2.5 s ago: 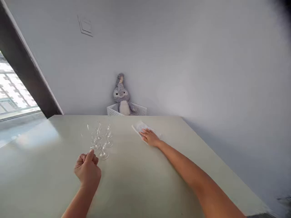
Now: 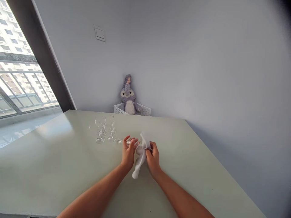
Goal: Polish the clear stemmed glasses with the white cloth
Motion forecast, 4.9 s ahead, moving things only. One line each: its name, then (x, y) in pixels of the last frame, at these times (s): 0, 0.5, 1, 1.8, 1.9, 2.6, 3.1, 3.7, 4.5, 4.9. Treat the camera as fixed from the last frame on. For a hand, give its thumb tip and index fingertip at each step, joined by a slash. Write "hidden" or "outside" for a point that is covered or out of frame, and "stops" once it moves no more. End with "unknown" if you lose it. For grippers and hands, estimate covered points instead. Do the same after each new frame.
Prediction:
white cloth: (142, 154) (138, 152) (141, 152) (138, 160) (138, 159) (144, 154) (144, 155) (141, 158) (144, 153) (148, 153)
clear stemmed glass: (132, 143) (131, 142) (135, 144) (138, 145) (138, 145) (139, 144) (139, 143) (138, 142) (139, 143) (144, 143)
left hand: (133, 140)/(130, 137) (133, 140)/(133, 140) (135, 141)/(137, 142) (140, 145)/(142, 139) (140, 144)/(142, 140) (140, 146)/(143, 137) (139, 145)/(142, 138) (139, 146)/(143, 139) (140, 147)/(142, 140) (140, 147)/(143, 143)
right hand: (147, 149)/(147, 145) (139, 156)/(138, 143) (140, 157)/(139, 146) (138, 154)/(138, 151) (139, 153)/(138, 153) (148, 144)/(143, 145) (147, 145)/(143, 146) (144, 149)/(141, 147) (147, 146)/(144, 147) (150, 144)/(148, 145)

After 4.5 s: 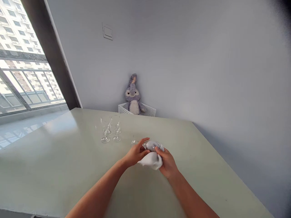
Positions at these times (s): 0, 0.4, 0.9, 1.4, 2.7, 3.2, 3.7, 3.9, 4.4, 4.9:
white cloth: (152, 156) (156, 156) (157, 140) (153, 142) (140, 179) (140, 179) (140, 179) (140, 179) (138, 177) (157, 157)
clear stemmed glass: (146, 145) (152, 146) (149, 142) (150, 143) (151, 144) (173, 134) (184, 129) stops
clear stemmed glass: (117, 131) (117, 131) (117, 131) (117, 131) (117, 131) (117, 131) (117, 131) (117, 131) (117, 132) (137, 134)
left hand: (148, 149)/(149, 141) (147, 149)/(150, 145) (145, 149)/(143, 155) (147, 148)/(146, 154) (144, 147)/(145, 140) (146, 150)/(147, 143) (135, 142)/(129, 135) (123, 137)/(118, 134) (113, 132)/(114, 131) (131, 135)/(133, 133)
right hand: (155, 148)/(151, 149) (158, 146)/(156, 148) (158, 154)/(156, 146) (161, 135)/(154, 139) (143, 150)/(143, 142) unknown

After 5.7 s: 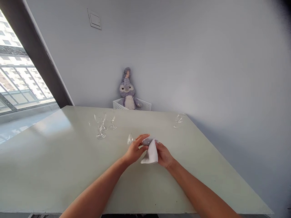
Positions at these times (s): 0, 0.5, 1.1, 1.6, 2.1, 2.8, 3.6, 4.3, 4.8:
white cloth: (151, 152) (149, 150) (149, 149) (161, 131) (153, 139) (151, 142) (144, 151) (145, 158) (145, 158)
clear stemmed glass: (142, 141) (142, 139) (146, 140) (135, 126) (153, 145) (150, 135) (128, 131) (150, 147) (169, 122)
left hand: (147, 146)/(148, 135) (145, 143)/(145, 132) (143, 143)/(145, 136) (134, 132)/(132, 130) (148, 148)/(148, 146) (145, 142)/(147, 139) (131, 131)/(126, 125) (154, 153)/(149, 138) (127, 134)/(124, 131)
right hand: (154, 141)/(149, 145) (155, 141)/(147, 147) (154, 141)/(151, 148) (163, 136)/(160, 138) (157, 137)/(153, 139) (148, 143)/(145, 140) (146, 152)/(143, 153) (149, 147)/(147, 145) (167, 125)/(165, 128)

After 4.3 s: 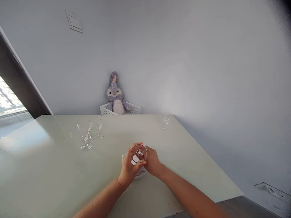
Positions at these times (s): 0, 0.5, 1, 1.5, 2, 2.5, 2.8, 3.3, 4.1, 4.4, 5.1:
white cloth: (135, 168) (135, 168) (135, 168) (132, 161) (135, 156) (142, 154) (138, 158) (137, 160) (146, 148) (142, 145) (142, 157)
clear stemmed glass: (139, 153) (158, 124) stops
clear stemmed glass: (100, 128) (100, 128) (100, 128) (100, 128) (102, 124) (131, 142) (135, 145) (136, 148) (138, 143) (137, 142) (147, 143)
left hand: (144, 159)/(138, 144) (116, 141)/(112, 139) (101, 141)/(97, 140) (97, 132)/(98, 131) (97, 124)/(101, 126) (133, 143)/(131, 136) (139, 149)/(137, 141) (134, 144)/(139, 145) (133, 145)/(134, 143) (136, 150)/(135, 149) (137, 149)/(142, 142)
right hand: (138, 153)/(137, 151) (156, 128)/(155, 131) (159, 129)/(159, 128) (129, 191)/(128, 173) (138, 154)/(142, 161) (150, 143)/(143, 145) (139, 155)/(137, 155) (141, 156)/(141, 163) (152, 142)/(148, 146) (141, 156)/(139, 145) (142, 150)/(137, 154)

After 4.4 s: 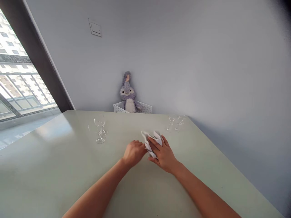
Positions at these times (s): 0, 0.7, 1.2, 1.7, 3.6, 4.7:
white cloth: (153, 143) (153, 156) (154, 142) (138, 168) (138, 168) (141, 163)
clear stemmed glass: (148, 140) (158, 142) (141, 137) (134, 134) (182, 130) (182, 130)
clear stemmed glass: (98, 131) (98, 131) (98, 131) (98, 131) (98, 136) (122, 132)
left hand: (147, 148)/(145, 147) (148, 147)/(153, 140) (144, 139)/(137, 129) (142, 139)/(132, 127) (91, 140)/(97, 140) (118, 132)/(120, 132)
right hand: (152, 154)/(150, 143) (153, 148)/(148, 152) (152, 149)/(151, 147) (152, 153)/(149, 151) (194, 132)/(193, 136) (142, 161)/(146, 164)

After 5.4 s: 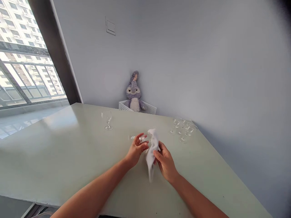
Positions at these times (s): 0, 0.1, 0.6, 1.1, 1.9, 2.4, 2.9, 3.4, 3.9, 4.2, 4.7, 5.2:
white cloth: (152, 153) (148, 154) (152, 153) (152, 155) (156, 153) (160, 158) (162, 155) (155, 146) (156, 145) (158, 148) (156, 152) (151, 153)
clear stemmed glass: (142, 139) (142, 140) (145, 146) (149, 144) (153, 145) (157, 151) (156, 151) (152, 145) (157, 142) (157, 142) (150, 145) (137, 137)
left hand: (146, 144)/(143, 134) (146, 144)/(144, 135) (149, 146)/(149, 140) (152, 152)/(152, 140) (143, 145)/(148, 140) (148, 153)/(150, 156) (147, 152)/(143, 158) (149, 154)/(148, 154) (147, 149)/(150, 138) (153, 155)/(154, 140) (153, 153)/(149, 140) (139, 136)/(134, 132)
right hand: (156, 150)/(154, 141) (156, 150)/(153, 146) (152, 154)/(152, 146) (159, 147)/(153, 152) (160, 146)/(156, 149) (163, 159)/(160, 160) (169, 154)/(168, 157) (158, 148)/(154, 147) (156, 148)/(151, 145) (154, 151)/(151, 150) (153, 156)/(154, 157) (150, 160)/(145, 153)

